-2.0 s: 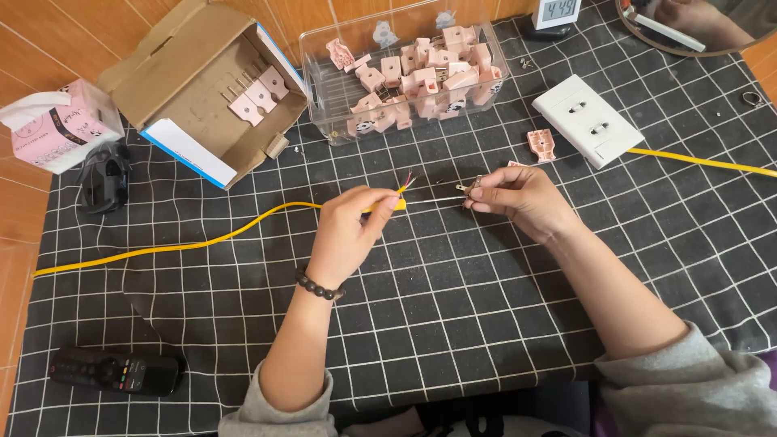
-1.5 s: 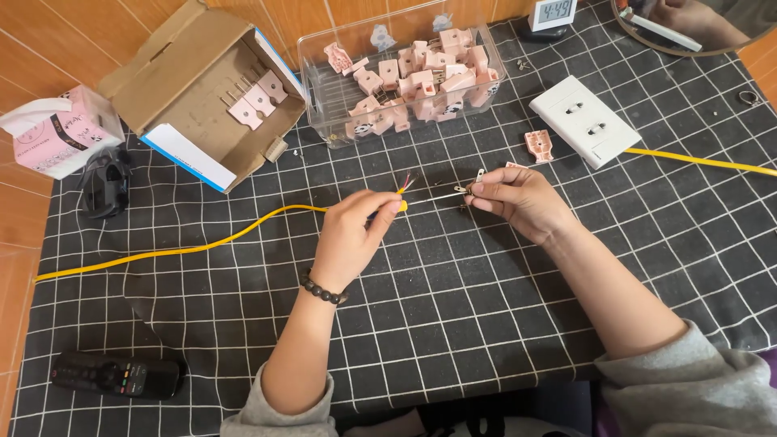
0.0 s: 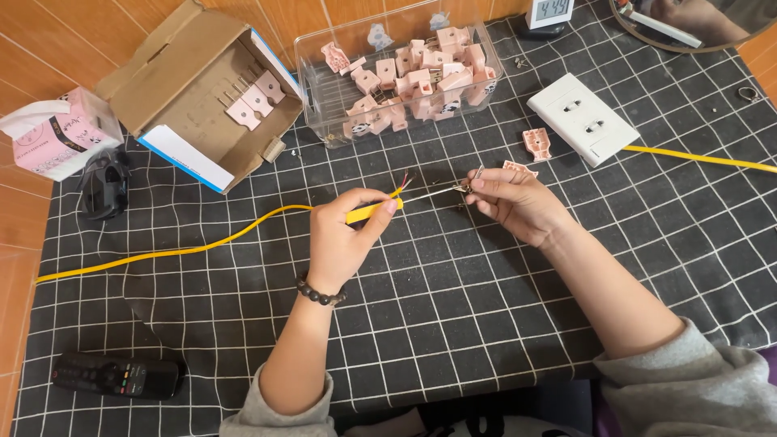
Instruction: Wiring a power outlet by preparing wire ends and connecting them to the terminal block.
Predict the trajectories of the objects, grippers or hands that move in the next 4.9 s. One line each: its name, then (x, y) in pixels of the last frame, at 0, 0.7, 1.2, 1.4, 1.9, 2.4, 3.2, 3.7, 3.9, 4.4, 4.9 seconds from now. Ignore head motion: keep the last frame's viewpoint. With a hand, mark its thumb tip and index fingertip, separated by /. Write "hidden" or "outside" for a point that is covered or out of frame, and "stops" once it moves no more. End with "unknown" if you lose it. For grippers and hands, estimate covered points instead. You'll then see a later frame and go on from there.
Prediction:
yellow-handled screwdriver: (393, 204) (397, 203) (397, 202) (398, 210) (403, 210) (403, 205) (413, 217) (432, 200) stops
metal plug prong: (471, 181) (471, 184) (472, 182) (472, 183) (472, 184) (487, 165) (480, 169) (467, 181) (461, 192) (460, 199) (459, 203)
left hand: (395, 201)/(391, 197) (393, 205)/(396, 195) (390, 208)/(403, 213) (386, 200)/(395, 196) (397, 206)/(405, 200) (402, 212)/(405, 197) (405, 212)/(405, 201) (412, 221)/(439, 202) (418, 226)/(447, 219) (425, 233)/(452, 228) (428, 235)/(455, 234)
right hand: (475, 184)/(468, 173) (472, 192)/(471, 181) (473, 190)/(472, 179) (473, 191)/(472, 180) (472, 193)/(472, 183) (483, 173)/(484, 163) (476, 175)/(475, 168) (469, 184)/(462, 180) (468, 194)/(458, 191) (464, 202)/(454, 196) (461, 207)/(453, 200)

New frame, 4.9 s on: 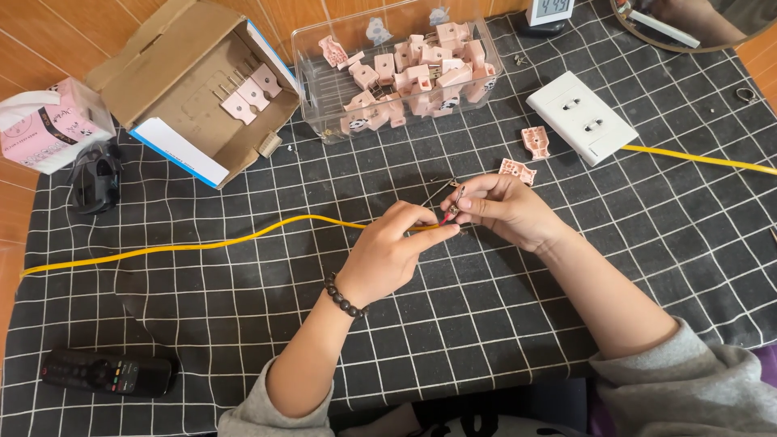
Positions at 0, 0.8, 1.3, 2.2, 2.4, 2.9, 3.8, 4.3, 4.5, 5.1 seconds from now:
yellow-handled screwdriver: (430, 198) (404, 206) (392, 205) (386, 206) (387, 206) (397, 207) (400, 207) (390, 211) (408, 221) (400, 216)
yellow cable with stripped end: (240, 239) (240, 260) (243, 243) (243, 242) (243, 242) (241, 243) stops
metal plug prong: (456, 200) (446, 207) (462, 183) (460, 185) (462, 185) (463, 184) (464, 184) (463, 179) (462, 182) (445, 170)
left hand: (425, 232)/(453, 231) (393, 219)/(398, 196) (385, 195)/(388, 197) (376, 192)/(379, 206) (381, 198)/(382, 205) (388, 213)/(400, 222) (397, 215)/(407, 211) (406, 214)/(403, 187) (408, 224)/(409, 214) (404, 215)/(402, 206)
right hand: (459, 205)/(450, 198) (447, 206)/(439, 200) (466, 182)/(460, 175) (462, 185)/(457, 178) (461, 186)/(458, 180) (462, 187)/(462, 182) (463, 186)/(462, 181) (466, 179)/(462, 176) (466, 179)/(460, 178) (471, 193)/(469, 185)

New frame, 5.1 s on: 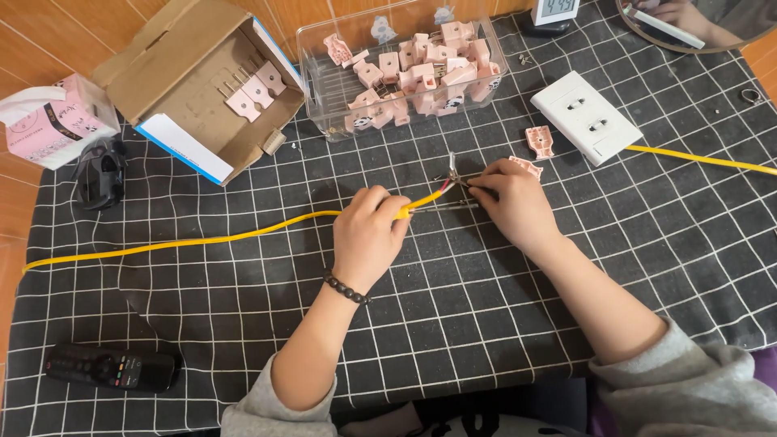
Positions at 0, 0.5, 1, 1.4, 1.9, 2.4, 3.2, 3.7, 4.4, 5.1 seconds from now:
yellow-handled screwdriver: (404, 214) (405, 217) (449, 257) (442, 255) (429, 239) (408, 226) (400, 226) (405, 233) (409, 232) (395, 189)
metal plug prong: (452, 168) (422, 159) (436, 177) stops
metal plug prong: (467, 186) (475, 171) (479, 169) (479, 168) (473, 174) (451, 204) (455, 203) (450, 212) (455, 212) (485, 169)
tiny terminal screw: (465, 203) (465, 203) (466, 202) (460, 205) (453, 209) (444, 214) (444, 213) (446, 224) (448, 224) (476, 178)
left hand: (409, 213)/(407, 203) (408, 204)/(410, 188) (457, 248)/(467, 222) (443, 238)/(460, 225) (433, 231)/(434, 224) (439, 216)/(442, 203) (439, 218)/(440, 207) (439, 227)/(444, 214) (440, 227)/(447, 211) (403, 201)/(394, 183)
right hand: (475, 192)/(473, 184) (479, 181)/(480, 164) (477, 178)/(477, 170) (472, 173)/(474, 167) (467, 179)/(469, 175) (452, 208)/(446, 201) (453, 210)/(446, 203) (450, 220)/(444, 207) (452, 224)/(448, 211) (484, 173)/(482, 163)

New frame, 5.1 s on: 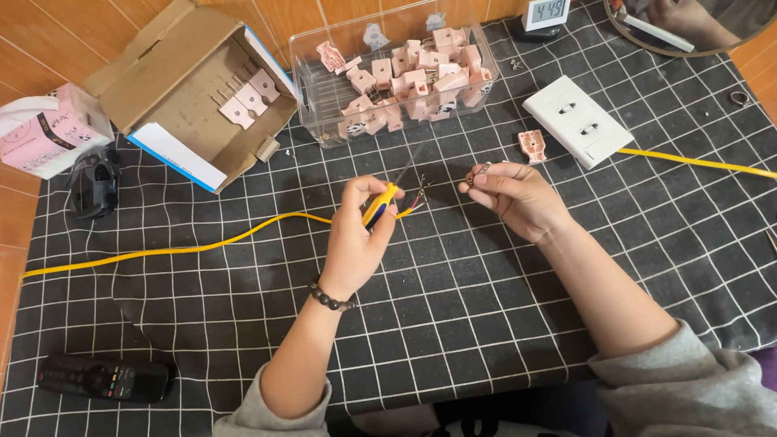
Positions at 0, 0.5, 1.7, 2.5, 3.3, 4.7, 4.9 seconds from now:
yellow-handled screwdriver: (387, 194) (392, 208) (393, 210) (421, 261) (415, 256) stops
metal plug prong: (477, 174) (474, 179) (469, 184) (447, 207) (444, 214) (447, 224) (447, 222)
tiny terminal screw: (469, 182) (464, 189) (461, 199) (442, 221) (439, 222) (441, 240) (442, 235)
left hand: (395, 207)/(385, 188) (384, 199)/(388, 200) (389, 217)/(399, 202) (435, 235)/(440, 221) (437, 235)/(434, 219) (433, 246)/(436, 234) (438, 243)/(439, 225)
right hand: (476, 177)/(474, 167) (475, 183)/(473, 171) (468, 193)/(464, 180) (444, 218)/(440, 207) (444, 224)/(439, 214) (441, 236)/(440, 227) (443, 233)/(440, 224)

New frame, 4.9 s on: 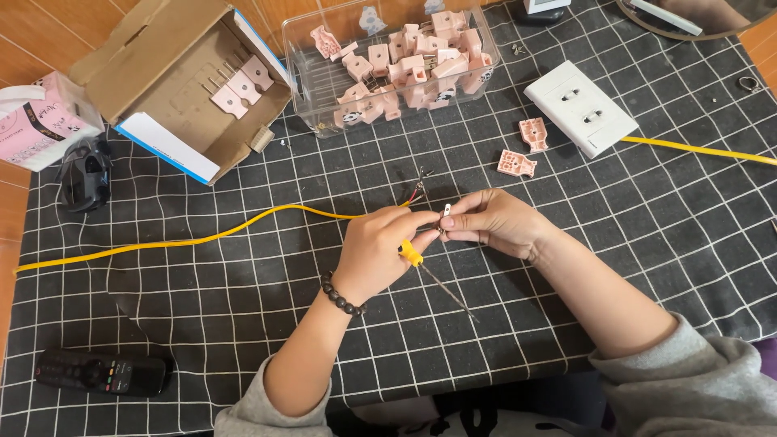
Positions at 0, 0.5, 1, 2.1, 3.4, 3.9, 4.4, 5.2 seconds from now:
yellow-handled screwdriver: (412, 254) (404, 248) (403, 243) (407, 245) (415, 260) (397, 190) (388, 199) (393, 196)
metal plug prong: (446, 214) (444, 214) (445, 212) (446, 212) (444, 217) (477, 163) (469, 173) (470, 173)
tiny terminal screw: (439, 227) (439, 226) (439, 223) (441, 226) (440, 231) (467, 172) (462, 182) (463, 182)
left hand: (436, 236)/(437, 216) (433, 232)/(439, 221) (432, 231)/(437, 217) (435, 232)/(437, 217) (433, 243)/(436, 227) (396, 198)/(397, 179) (380, 193)/(386, 192) (387, 203)/(398, 189)
right hand: (441, 225)/(438, 216) (443, 224)/(439, 214) (442, 224)/(442, 214) (444, 226)/(443, 215) (441, 231)/(439, 223) (475, 171)/(472, 163) (468, 181)/(467, 165) (467, 184)/(468, 170)

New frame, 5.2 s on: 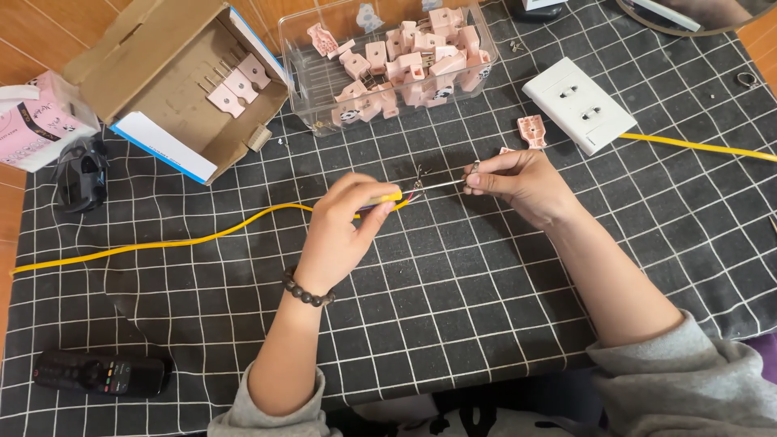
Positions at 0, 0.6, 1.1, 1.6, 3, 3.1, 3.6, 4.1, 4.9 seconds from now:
yellow-handled screwdriver: (393, 195) (388, 204) (390, 200) (389, 206) (386, 202) (387, 203) (391, 195) (391, 206) (377, 174)
left hand: (387, 203)/(398, 188) (378, 190)/(385, 200) (382, 194)/(394, 190) (377, 191)/(384, 204) (371, 190)/(378, 180) (379, 193)/(384, 193) (384, 201)/(397, 201) (381, 196)/(387, 180) (398, 213)/(392, 209)

